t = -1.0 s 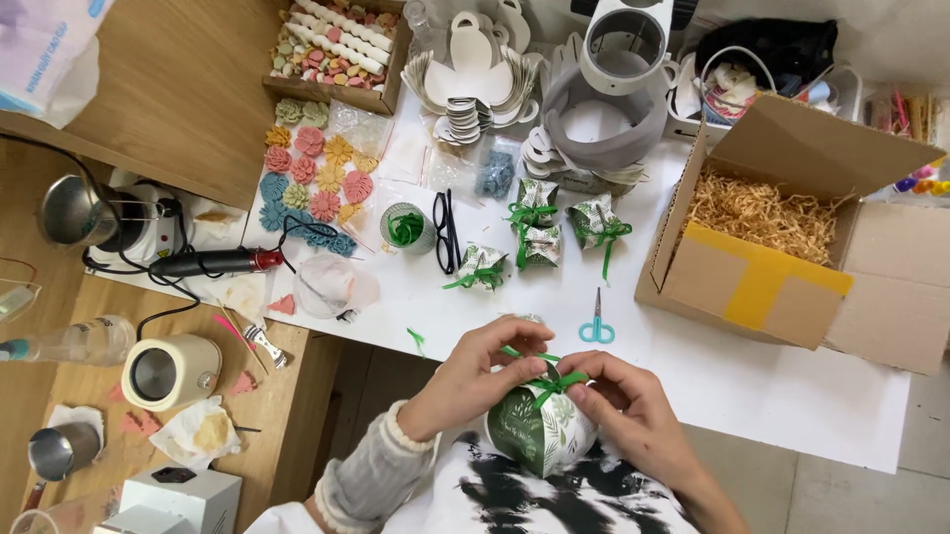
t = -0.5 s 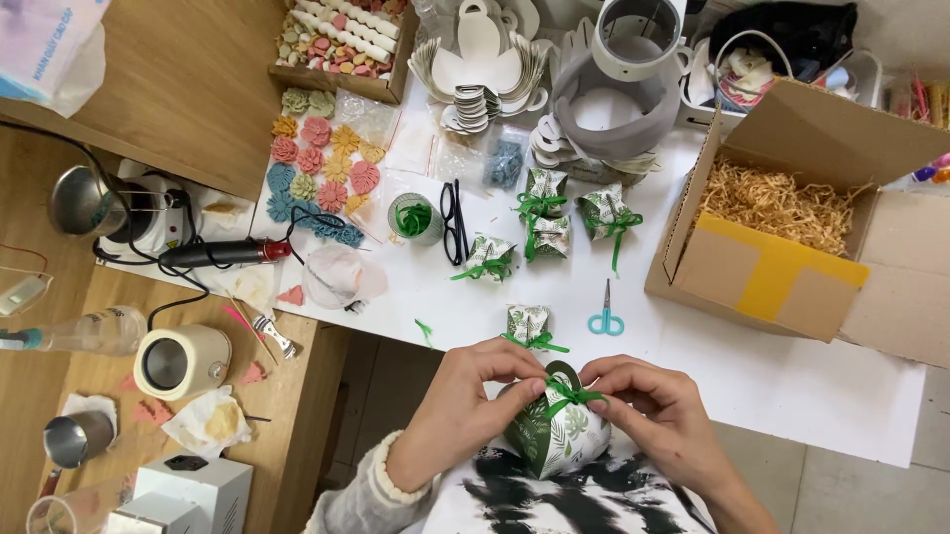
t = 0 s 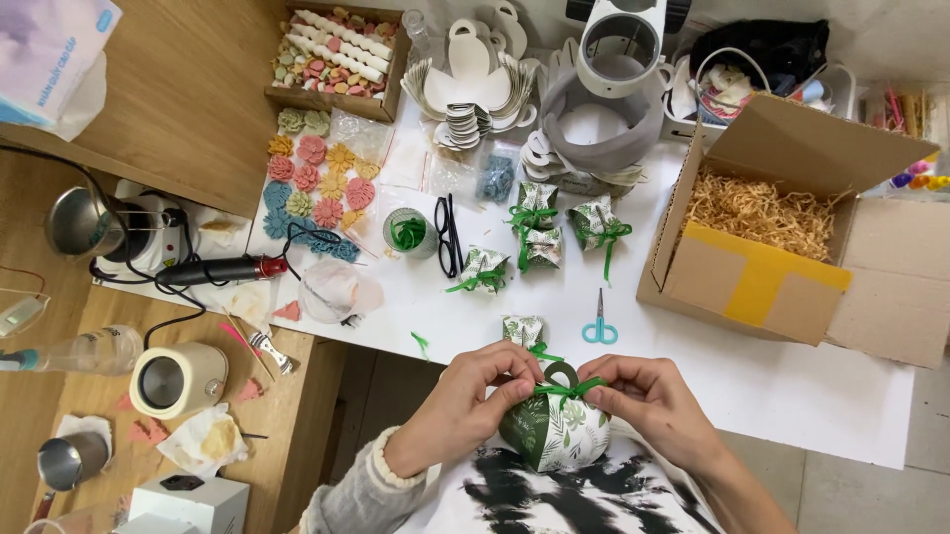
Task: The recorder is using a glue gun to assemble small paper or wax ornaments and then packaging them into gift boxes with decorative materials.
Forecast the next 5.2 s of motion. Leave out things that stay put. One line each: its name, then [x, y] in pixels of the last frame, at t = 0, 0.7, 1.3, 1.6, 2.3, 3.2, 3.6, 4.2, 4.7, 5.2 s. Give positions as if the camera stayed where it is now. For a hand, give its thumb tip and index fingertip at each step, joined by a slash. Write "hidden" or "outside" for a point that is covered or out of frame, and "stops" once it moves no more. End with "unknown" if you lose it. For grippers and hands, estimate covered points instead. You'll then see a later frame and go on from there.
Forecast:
leaf-patterned gift box with green bow: [555, 421] [569, 252] [557, 253] [557, 251] [546, 258] [557, 279] [562, 274] [564, 272] [440, 322] [491, 327]
left hand: [533, 388]/[524, 396] [536, 241]/[531, 232] [592, 296]/[551, 192] [594, 296]/[550, 199] [550, 280]/[527, 280] [542, 286]/[540, 286] [538, 273]/[536, 280] [570, 319]/[549, 209] [458, 343]/[423, 288] [496, 354]/[475, 301]
right hand: [590, 395]/[580, 394] [605, 229]/[602, 225] [597, 262]/[618, 211] [601, 255]/[613, 238] [569, 285]/[573, 269] [642, 243]/[592, 231] [588, 287]/[584, 275] [606, 255]/[599, 229] [638, 304]/[631, 286] [550, 353]/[552, 299]

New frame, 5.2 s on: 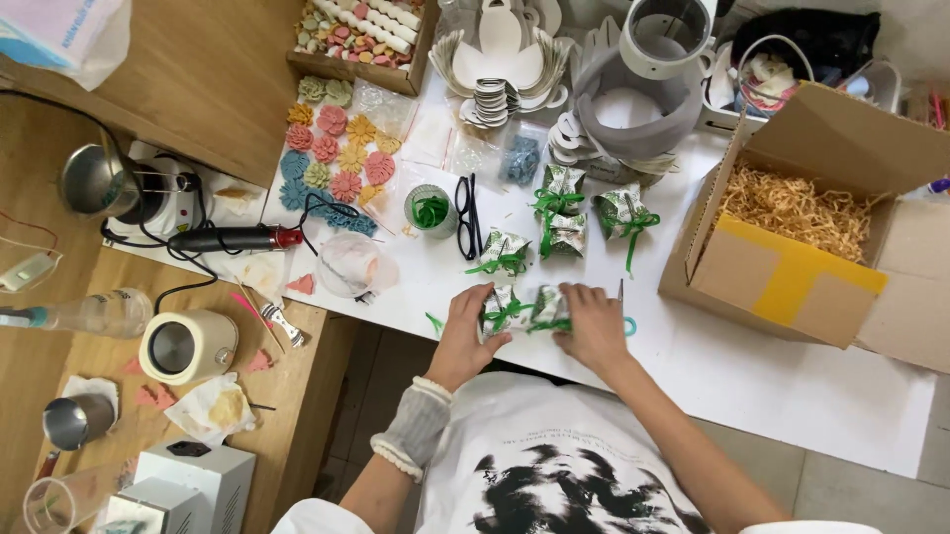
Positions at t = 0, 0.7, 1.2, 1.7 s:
leaf-patterned gift box with green bow: [503, 311] [531, 304] stops
leaf-patterned gift box with green bow: [551, 307] [578, 282] stops
green ribbon scrap: [435, 322] [415, 327] hidden hidden
left hand: [508, 339]/[489, 285] [438, 335]/[416, 316] [422, 400]/[410, 402] [524, 299]/[518, 296]
right hand: [561, 341]/[566, 287] [622, 315]/[612, 284] [616, 301]/[603, 271] [651, 305]/[657, 312]

